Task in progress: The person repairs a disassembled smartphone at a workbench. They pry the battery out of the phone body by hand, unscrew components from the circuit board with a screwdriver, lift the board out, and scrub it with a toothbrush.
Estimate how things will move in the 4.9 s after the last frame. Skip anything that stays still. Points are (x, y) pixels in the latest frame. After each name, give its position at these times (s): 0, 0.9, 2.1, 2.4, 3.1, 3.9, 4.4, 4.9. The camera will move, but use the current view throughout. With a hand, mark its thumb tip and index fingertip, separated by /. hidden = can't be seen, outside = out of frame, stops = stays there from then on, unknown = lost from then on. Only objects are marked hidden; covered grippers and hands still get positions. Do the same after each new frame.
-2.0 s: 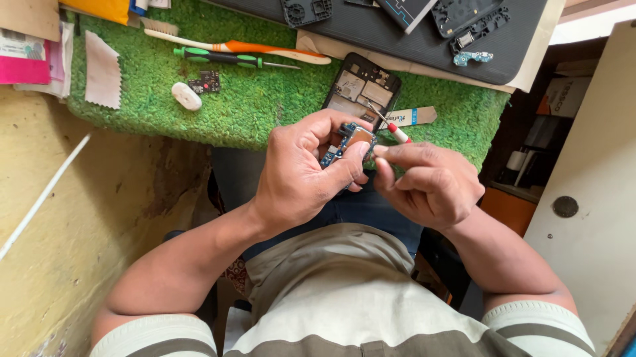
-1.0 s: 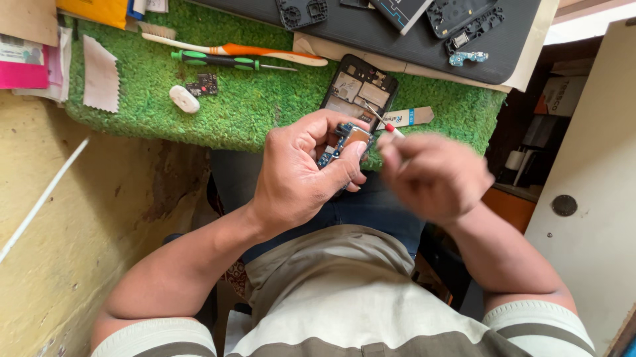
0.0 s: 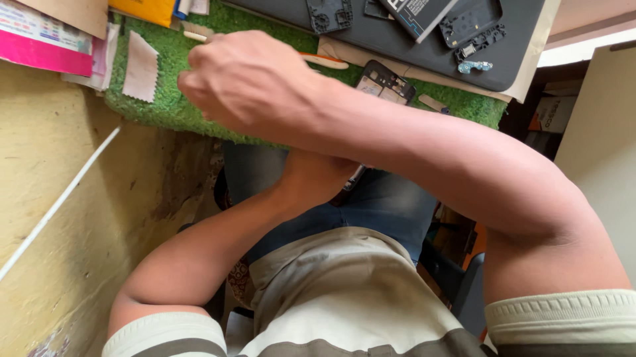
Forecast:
blue circuit board with copper shield: (361, 135) (362, 134) (366, 136) (365, 135) (367, 133) (362, 122) (359, 123) (359, 115)
small white eraser: (287, 113) (391, 138) (400, 136) (395, 138) (448, 111) (437, 100) (437, 108) (434, 95)
red and white screwdriver: (409, 141) (413, 153) (379, 161) (378, 162) (418, 129) (430, 124) stops
left hand: (367, 151)/(364, 136) (378, 129)/(381, 123) (378, 132)/(381, 126) (379, 129)/(382, 123) (378, 128)/(382, 120) (374, 118)/(378, 107) (372, 120)/(374, 109) (371, 110)/(373, 99)
right hand: (195, 91)/(221, 91) (385, 145)/(391, 127) (387, 143)/(398, 124) (386, 142)/(397, 125) (438, 111)/(452, 97) (430, 97)/(443, 86) (426, 114)/(444, 101) (424, 103)/(441, 89)

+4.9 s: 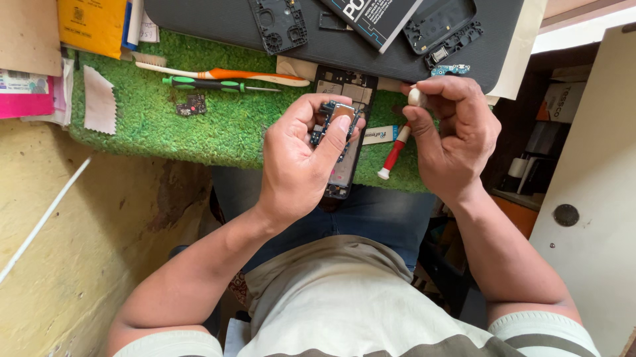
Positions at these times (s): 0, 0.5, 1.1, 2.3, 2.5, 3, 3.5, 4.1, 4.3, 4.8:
blue circuit board with copper shield: (336, 125) (342, 133) (347, 140) (346, 140) (346, 141) (346, 139) (345, 138) (335, 137) (335, 143) (336, 150)
small white eraser: (417, 98) (379, 139) (369, 148) (374, 150) (374, 150) (380, 141) (410, 117) (437, 111) stops
left hand: (347, 120)/(350, 107) (355, 131)/(352, 92) (359, 138)/(356, 94) (358, 138)/(355, 98) (358, 138)/(355, 98) (357, 138)/(356, 99) (358, 137)/(357, 100) (344, 136)/(345, 118) (345, 143)/(344, 126) (344, 140)/(346, 115)
right hand: (407, 106)/(424, 91) (372, 149)/(384, 132) (364, 153)/(377, 139) (367, 157)/(410, 168) (366, 156)/(408, 167) (365, 154)/(406, 164) (404, 124)/(436, 118) (436, 117)/(447, 113) (428, 123)/(435, 109) (432, 122)/(437, 120)

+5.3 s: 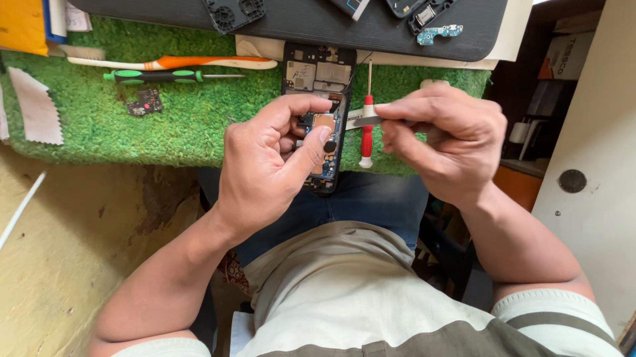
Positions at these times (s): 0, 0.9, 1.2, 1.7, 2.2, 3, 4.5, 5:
small flat metal blade: (370, 121) (356, 126) (355, 125) (354, 125) (354, 129) (356, 128) (353, 133) (357, 125)
left hand: (327, 130)/(329, 104) (329, 138)/(331, 114) (330, 137)/(331, 117) (330, 139)/(332, 115) (329, 141)/(333, 116) (331, 140)/(333, 117) (331, 138)/(331, 116) (333, 143)/(338, 108)
right hand: (392, 122)/(388, 107) (375, 130)/(369, 117) (373, 131)/(369, 117) (373, 129)/(367, 118) (375, 131)/(367, 120) (378, 129)/(372, 118) (378, 134)/(369, 122) (376, 121)/(376, 113)

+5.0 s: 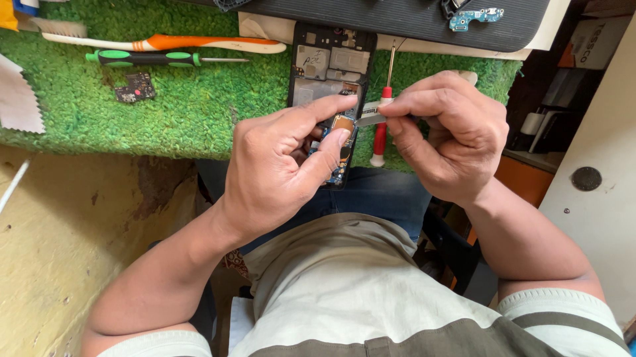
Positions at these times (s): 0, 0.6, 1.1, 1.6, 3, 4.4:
small flat metal blade: (373, 119) (374, 120) (369, 130) (368, 131) (367, 138) (371, 138)
right hand: (389, 111)/(390, 103) (383, 114)/(384, 114) (380, 118)/(379, 119) (387, 125)/(379, 126) (384, 131)/(376, 133) (386, 130)/(379, 133)

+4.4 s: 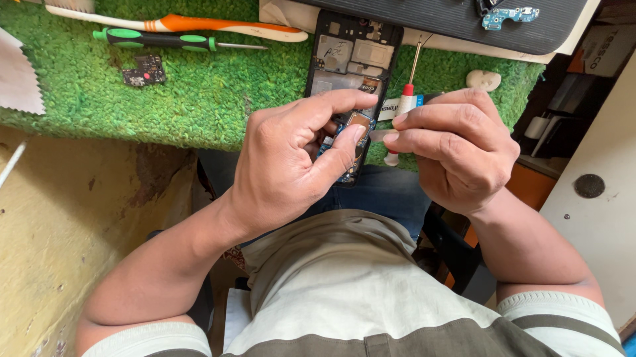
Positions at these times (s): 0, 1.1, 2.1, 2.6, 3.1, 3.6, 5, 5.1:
small flat metal blade: (383, 135) (381, 136) (388, 123) (388, 124) (379, 142) (382, 137) (402, 126) (406, 119)
left hand: (359, 129)/(367, 97) (359, 130)/(368, 98) (361, 128)/(368, 98) (359, 129)/(368, 96) (358, 129)/(367, 96) (360, 128)/(369, 95) (347, 115)/(365, 93) (338, 110)/(360, 86)
right hand: (398, 128)/(392, 131) (402, 128)/(391, 132) (415, 116)/(400, 121) (410, 115)/(400, 118) (396, 138)/(388, 140) (401, 135)/(389, 133) (415, 123)/(416, 118) (420, 112)/(424, 108)

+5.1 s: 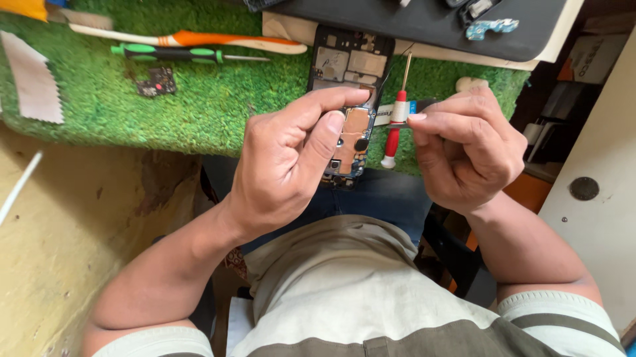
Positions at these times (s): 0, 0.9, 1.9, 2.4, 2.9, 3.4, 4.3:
blue circuit board with copper shield: (348, 142) (385, 238) (363, 134) (363, 205) (363, 179) (346, 132) (349, 136)
small flat metal blade: (400, 124) (411, 80) (406, 80) (410, 80) (416, 81) stops
orange and white toothbrush: (188, 39) (188, 39) (188, 39) (188, 39) (199, 33) (473, 155) (467, 157)
left hand: (337, 117)/(357, 95) (354, 248)/(378, 194) (352, 146)/(359, 90) (343, 213)/(341, 163) (347, 188)/(350, 136) (351, 132)/(362, 93) (351, 137)/(363, 98)
right hand: (415, 119)/(418, 114) (423, 83)/(423, 76) (416, 81)/(424, 68) (312, 85)/(284, 53) (253, 42)/(265, 24) (479, 143)/(470, 135) (475, 141)/(467, 135)

